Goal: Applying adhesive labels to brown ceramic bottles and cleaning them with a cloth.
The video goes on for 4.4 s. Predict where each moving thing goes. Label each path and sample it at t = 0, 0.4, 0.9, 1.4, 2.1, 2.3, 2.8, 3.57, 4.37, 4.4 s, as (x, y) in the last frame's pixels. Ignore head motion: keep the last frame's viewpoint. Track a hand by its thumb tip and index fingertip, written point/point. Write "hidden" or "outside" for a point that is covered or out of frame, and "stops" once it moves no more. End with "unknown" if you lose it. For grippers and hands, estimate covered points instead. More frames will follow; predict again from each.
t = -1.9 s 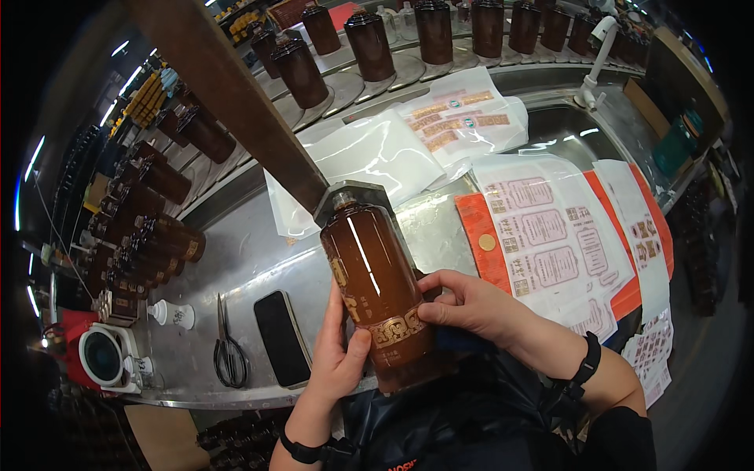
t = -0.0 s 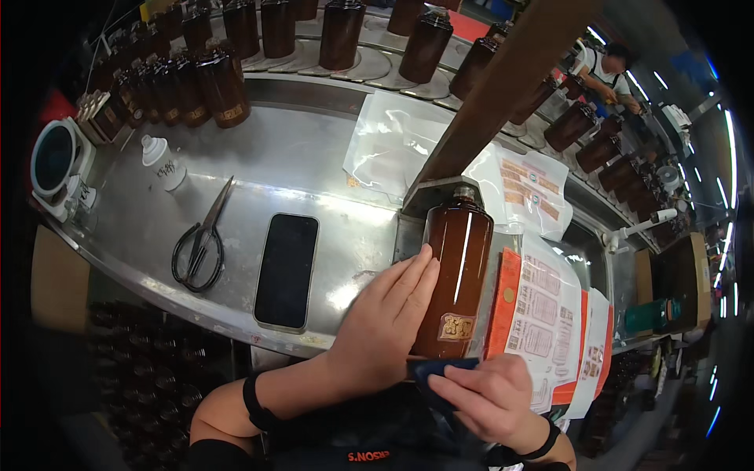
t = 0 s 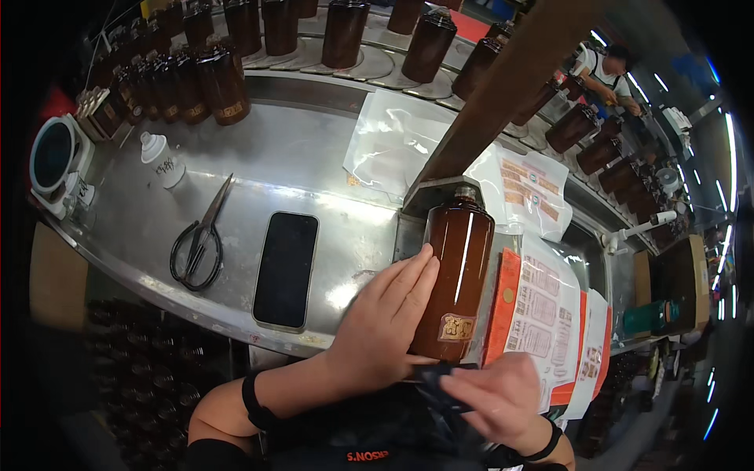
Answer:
dark blue squeegee card: (442, 383) (481, 351) (497, 367) (523, 336) (493, 341) (488, 337) (463, 354) (469, 340) (446, 383) (443, 392)
left hand: (430, 345)/(436, 263) (447, 353)/(431, 253) (453, 366)/(427, 252) (450, 336)/(421, 247) (446, 344)/(425, 247) (449, 345)/(427, 248) (453, 369)/(441, 249) (453, 363)/(442, 253) (439, 366)/(427, 248) (439, 366)/(427, 249)
right hand: (461, 403)/(442, 383) (485, 374)/(483, 341) (479, 376)/(486, 354) (512, 346)/(530, 326) (498, 359)/(490, 336) (501, 355)/(488, 327) (478, 375)/(459, 349) (477, 377)/(451, 354) (501, 330)/(488, 307) (498, 333)/(485, 310)

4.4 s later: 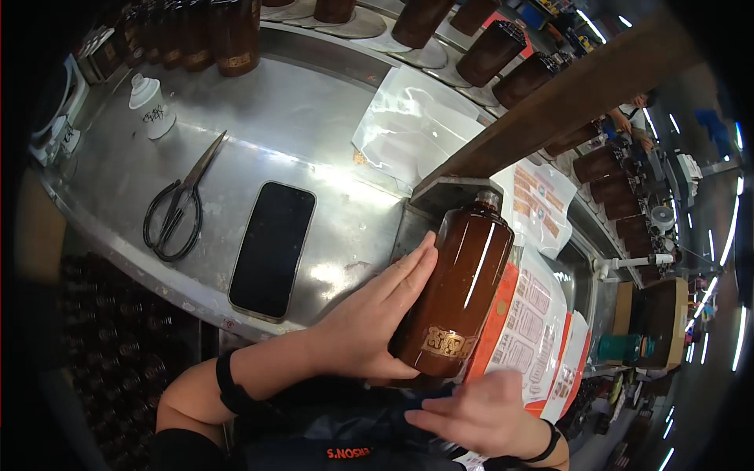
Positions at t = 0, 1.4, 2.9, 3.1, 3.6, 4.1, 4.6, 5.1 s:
dark blue squeegee card: (429, 403) (448, 364) (461, 388) (467, 362) (457, 387) (452, 381) (440, 389) (431, 398)
right hand: (493, 348)/(485, 324) (461, 391)/(446, 363) (474, 414)/(454, 399) (479, 381)/(475, 354) (460, 407)/(452, 386) (464, 406)/(453, 378) (455, 415)/(435, 388) (450, 418)/(429, 394)

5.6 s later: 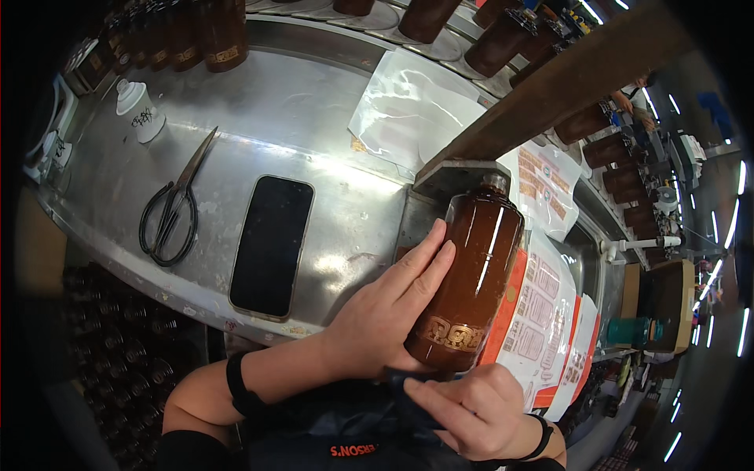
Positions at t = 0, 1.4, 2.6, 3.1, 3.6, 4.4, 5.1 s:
dark blue squeegee card: (412, 391) (548, 288) (463, 364) (469, 352) (489, 346) (465, 374) (531, 324)
left hand: (446, 359)/(447, 244) (445, 366)/(446, 244) (441, 373)/(444, 252) (441, 375)/(442, 249) (436, 367)/(442, 244) (431, 342)/(444, 244) (436, 360)/(443, 246)
right hand: (434, 406)/(420, 381) (531, 301)/(534, 279) (472, 388)/(462, 365) (484, 370)/(479, 344) (476, 354)/(490, 332) (482, 379)/(480, 355) (521, 327)/(530, 318)

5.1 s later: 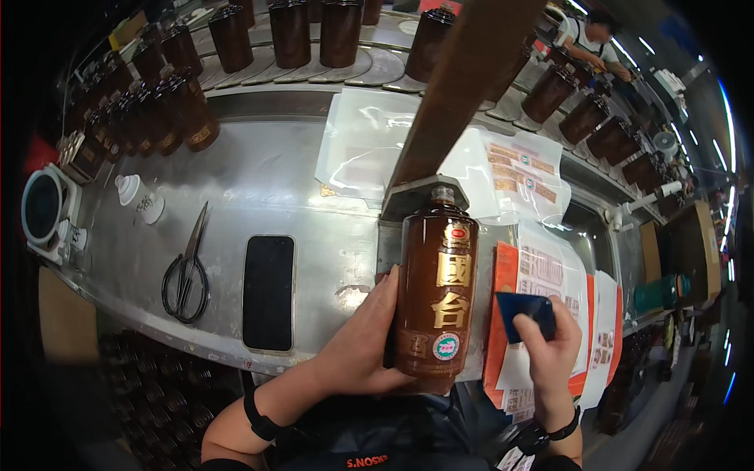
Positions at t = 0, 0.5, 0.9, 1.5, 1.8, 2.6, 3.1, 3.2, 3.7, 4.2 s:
brown ceramic bottle with gold labels: (435, 286) (414, 284) (407, 283) (411, 282) (413, 282) (436, 283) stops
dark blue squeegee card: (523, 316) (477, 337) (476, 339) (497, 319) (503, 288) (468, 376) (486, 380) (492, 380) (464, 364) (460, 372)
left hand: (427, 369)/(406, 264) (413, 359)/(400, 260) (407, 363)/(382, 263) unknown
right hand: (512, 321)/(521, 310) (466, 350)/(486, 312) (467, 344)/(477, 321) (486, 322)/(493, 307) (487, 308)/(491, 288) (472, 377)/(466, 365) (477, 382)/(475, 367) (478, 386)/(475, 369) (476, 387)/(453, 367) (482, 386)/(454, 363)

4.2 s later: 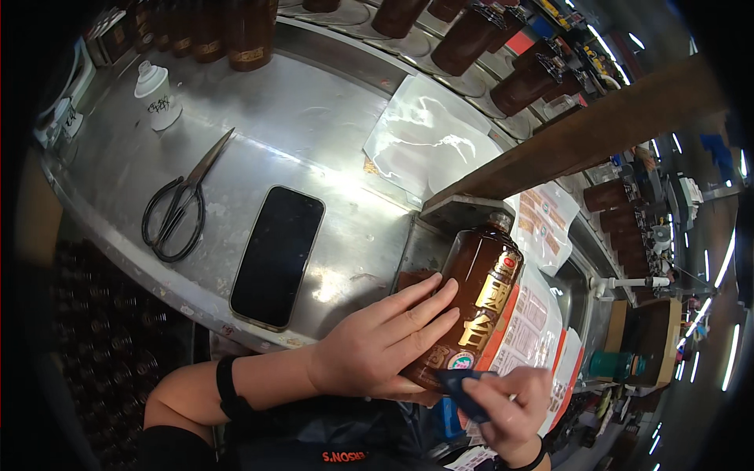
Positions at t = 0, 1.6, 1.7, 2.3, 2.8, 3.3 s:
brown ceramic bottle with gold labels: (469, 306) (469, 303) (471, 301) (462, 304) (468, 307) (456, 322)
dark blue squeegee card: (463, 391) (448, 395) (448, 393) (498, 384) (486, 328) (467, 281)
left hand: (441, 396)/(454, 313) (424, 385)/(448, 295) (424, 382)/(448, 294) (429, 378)/(448, 289) (439, 387)/(451, 287) (429, 378)/(413, 284)
right hand: (476, 407)/(465, 382) (465, 417)/(452, 378) (463, 417)/(450, 379) (490, 397)/(486, 370) (476, 349)/(460, 316) (468, 303)/(451, 270)

